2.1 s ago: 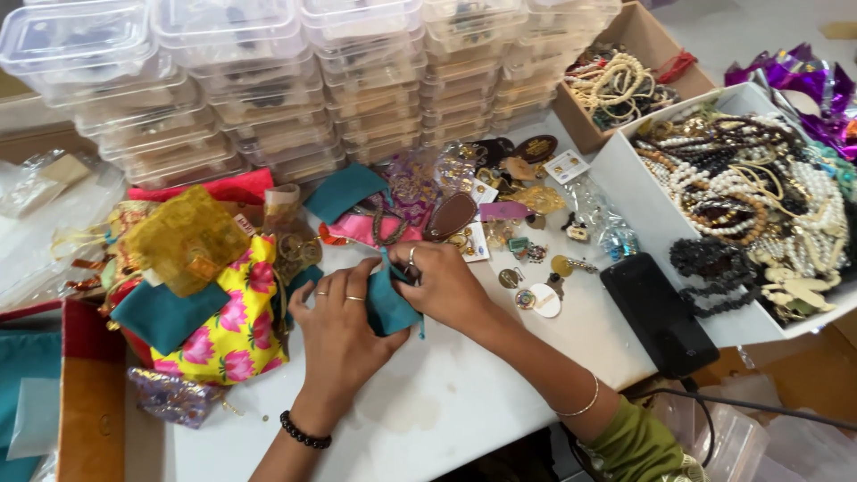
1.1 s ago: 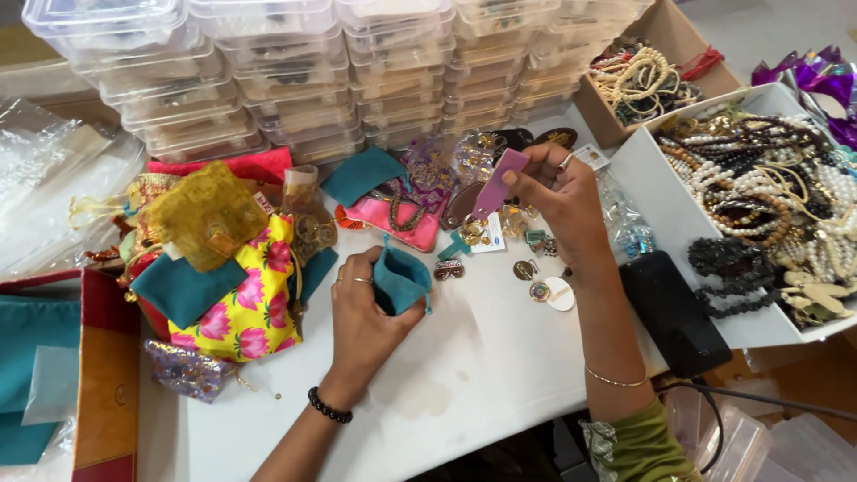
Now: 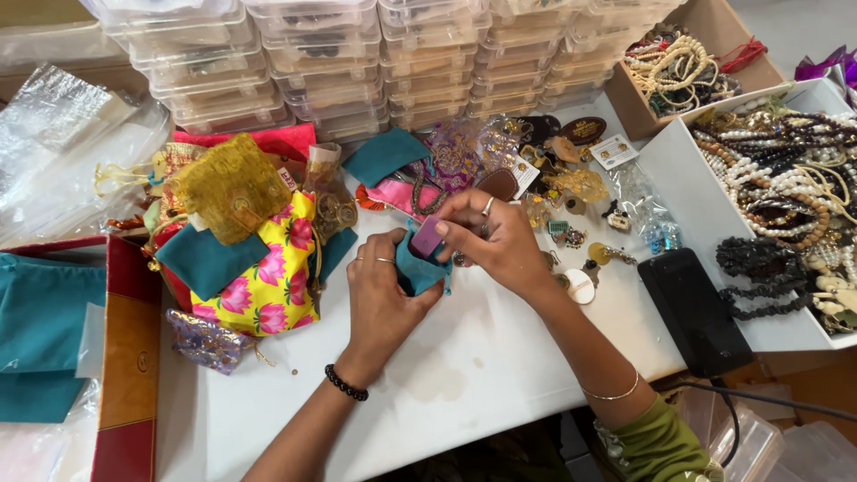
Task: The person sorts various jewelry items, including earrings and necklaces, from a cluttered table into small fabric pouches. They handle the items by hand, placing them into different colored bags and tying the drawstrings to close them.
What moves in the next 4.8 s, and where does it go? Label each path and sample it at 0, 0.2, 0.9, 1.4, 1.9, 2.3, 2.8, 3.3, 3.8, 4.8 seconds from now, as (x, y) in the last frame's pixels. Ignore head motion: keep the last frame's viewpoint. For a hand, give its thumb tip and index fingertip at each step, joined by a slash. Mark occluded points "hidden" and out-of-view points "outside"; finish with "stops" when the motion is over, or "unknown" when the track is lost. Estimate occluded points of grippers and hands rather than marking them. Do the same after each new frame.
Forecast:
teal drawstring pouch: (420, 266) (421, 268) (394, 259) (405, 263) stops
purple tag keychain: (430, 234) (424, 246) (389, 247) (399, 249) (399, 253) (403, 248) (411, 257) (411, 259) (415, 260) (421, 247)
silver butterfly-shaped trinket: (469, 255) (469, 255) (469, 255) (463, 255) (447, 233) (413, 255) hidden hidden hidden hidden
turquoise letter keychain: (473, 237) (473, 237) (473, 237) (473, 237) (473, 237) (473, 237) (474, 238) (470, 207) (461, 216) (483, 228)
left hand: (439, 282)/(407, 235) (438, 281)/(408, 237) (430, 268)/(393, 232) stops
right hand: (442, 229)/(441, 218) (435, 239)/(439, 236) (471, 207)/(471, 202) (470, 269)/(472, 249) (452, 238)/(452, 227) (443, 250)/(431, 231) (478, 251)/(467, 224) (476, 217)/(473, 201) (473, 224)/(459, 205) (436, 246)/(447, 238)

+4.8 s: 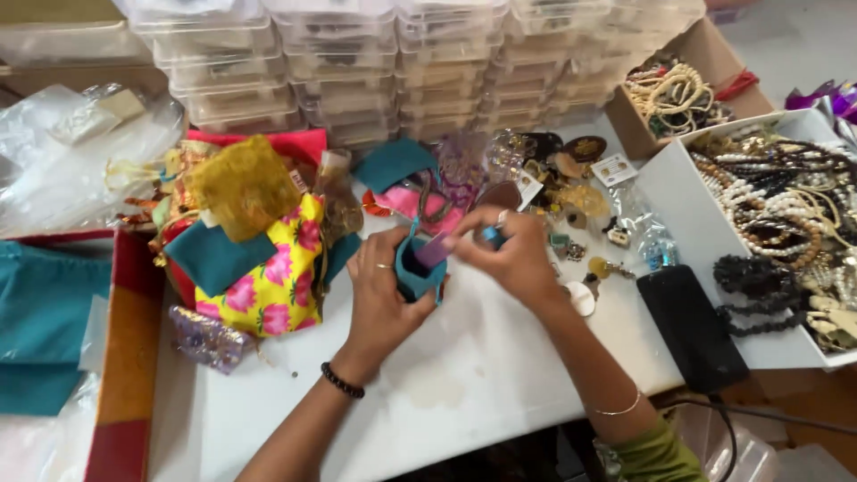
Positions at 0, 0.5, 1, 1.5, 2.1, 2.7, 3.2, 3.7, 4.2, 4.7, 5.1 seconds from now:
teal drawstring pouch: (419, 266) (440, 329) (420, 268) stops
purple tag keychain: (434, 250) (594, 160) (518, 171) stops
turquoise letter keychain: (493, 236) (613, 184) (595, 150) (544, 170) stops
green rectangular keychain: (562, 241) (562, 241) (562, 241) (562, 241) (562, 241) (562, 241) (583, 217) (537, 222) (492, 243) hidden hidden
dark round pendant: (549, 272) (549, 272) (549, 272) (551, 271) (591, 280) stops
left hand: (443, 281)/(410, 230) (459, 328)/(436, 306) (439, 283)/(401, 228) (434, 285)/(398, 231) (432, 285)/(397, 230) (433, 284)/(398, 230) (432, 284)/(397, 231) (434, 283)/(399, 230) (438, 285)/(405, 234) (439, 286)/(404, 234) (437, 286)/(396, 231)
right hand: (446, 251)/(457, 243) (631, 149)/(615, 178) (581, 149)/(587, 133) (543, 290)/(555, 277) (550, 239)/(543, 217) (566, 260)/(570, 221) (610, 212)/(601, 207) (557, 231)/(563, 217) (520, 238)/(519, 225) (427, 238)/(399, 198) (426, 294)/(426, 247)

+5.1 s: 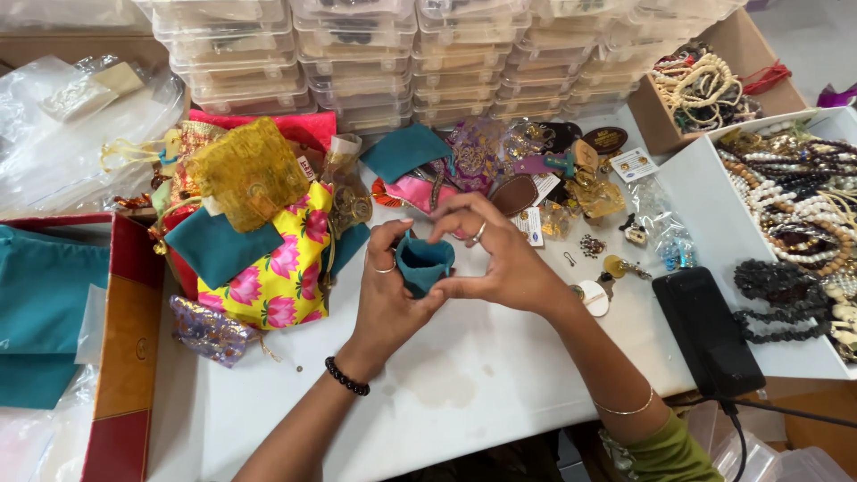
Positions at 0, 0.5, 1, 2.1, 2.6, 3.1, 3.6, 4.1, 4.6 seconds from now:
teal drawstring pouch: (424, 264) (447, 245) (164, 287) (159, 303) stops
sheer purple pouch with gold roses: (522, 141) (522, 141) (522, 141) (516, 137) (554, 153) (514, 171) (425, 191) (438, 199) (448, 255)
left hand: (446, 283)/(405, 224) (435, 265)/(431, 241) (113, 279)/(122, 259) (437, 223)/(470, 188) (453, 220)/(479, 197) (479, 258)/(484, 221) (420, 243)/(416, 236) (441, 247)/(428, 241) (458, 278)/(446, 207)
right hand: (435, 292)/(436, 242) (473, 224)/(469, 203) (575, 156)/(563, 144) (538, 163)/(551, 148) (585, 148)/(589, 143) (541, 173)/(549, 140) (473, 218)/(474, 178) (466, 226)/(468, 198) (444, 257)/(437, 237)

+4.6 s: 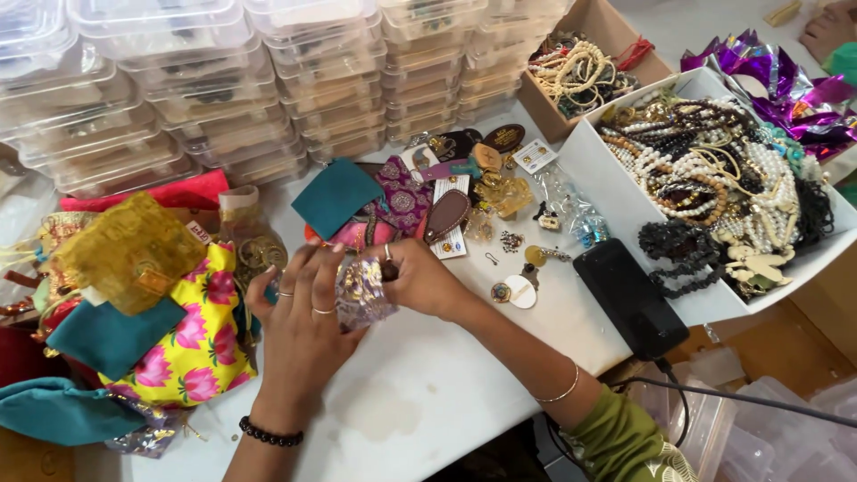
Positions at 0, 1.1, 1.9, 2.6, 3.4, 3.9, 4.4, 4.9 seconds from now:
sheer purple pouch with gold roses: (362, 291) (358, 292) (339, 296) (339, 298) (345, 300) (351, 294) (347, 302) (336, 306)
brown oval leather keychain: (446, 214) (378, 257) (424, 222) (428, 214) (363, 287) (324, 302) (334, 288) (325, 289)
left hand: (374, 312)/(336, 249) (382, 315)/(331, 256) (354, 303)/(325, 271) (363, 304)/(319, 268) (368, 308)/(326, 269) (375, 306)/(330, 266) (317, 274)/(325, 255) (316, 280)/(331, 264)
right hand: (362, 291)/(352, 274) (410, 258)/(397, 249) (426, 225)/(416, 221) (450, 215)/(446, 188) (409, 284)/(397, 246) (376, 293)/(363, 248) (366, 275)/(360, 258) (363, 268)/(358, 260)

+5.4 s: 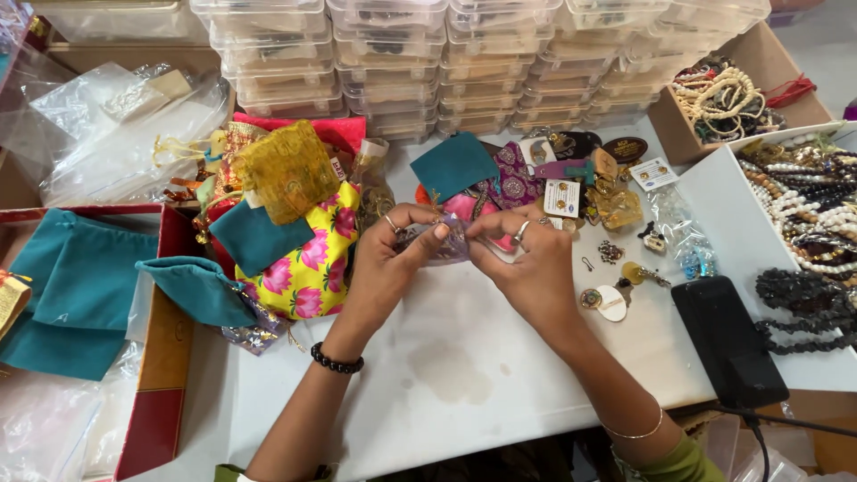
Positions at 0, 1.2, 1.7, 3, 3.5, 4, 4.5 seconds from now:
sheer purple pouch with gold roses: (446, 241) (231, 196) (251, 216) stops
teal drawstring pouch: (454, 166) (454, 166) (454, 166) (449, 227) (464, 252) (459, 251) (469, 254)
small cartoon figure keychain: (653, 241) (653, 241) (653, 241) (653, 241) (653, 241) (653, 242) (555, 237)
left hand: (442, 232)/(440, 230) (285, 219)/(237, 173) (405, 229)/(392, 187) (451, 240)/(446, 231) (483, 286)/(481, 214) (485, 272)/(457, 217) (484, 276)/(453, 216)
right hand: (474, 244)/(476, 227) (275, 185)/(281, 164) (515, 154)/(505, 144) (468, 245)/(482, 236) (480, 252)/(480, 237) (656, 263)/(666, 240) (565, 242)/(566, 232)

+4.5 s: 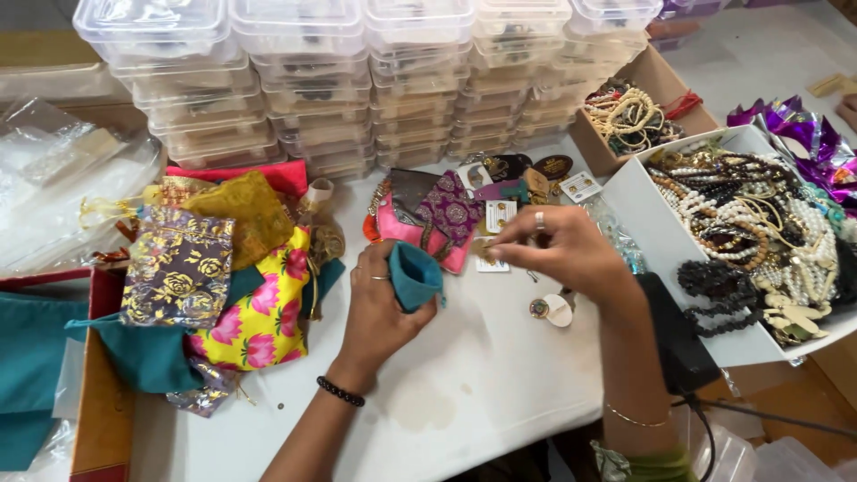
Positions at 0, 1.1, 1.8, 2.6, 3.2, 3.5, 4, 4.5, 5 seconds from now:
teal drawstring pouch: (415, 276) (421, 281) (429, 280) (431, 279) (424, 273) (407, 261) (177, 249) stops
small cartoon figure keychain: (493, 250) (594, 235) (497, 238) (460, 250) hidden hidden hidden hidden hidden
left hand: (430, 296)/(392, 242) (437, 301)/(410, 251) (439, 306)/(411, 248) (442, 306)/(416, 248) (447, 295)/(402, 247) (383, 253)/(380, 258) (126, 229)/(77, 238) (397, 260)/(395, 253) (418, 269)/(415, 260)
right hand: (498, 254)/(499, 245) (588, 240)/(595, 232) (513, 232)/(504, 231) (468, 242)/(465, 245) (436, 290)/(439, 270) (456, 253)/(454, 225) (476, 226)/(476, 202) (453, 247)/(452, 235) (430, 273)/(432, 258)

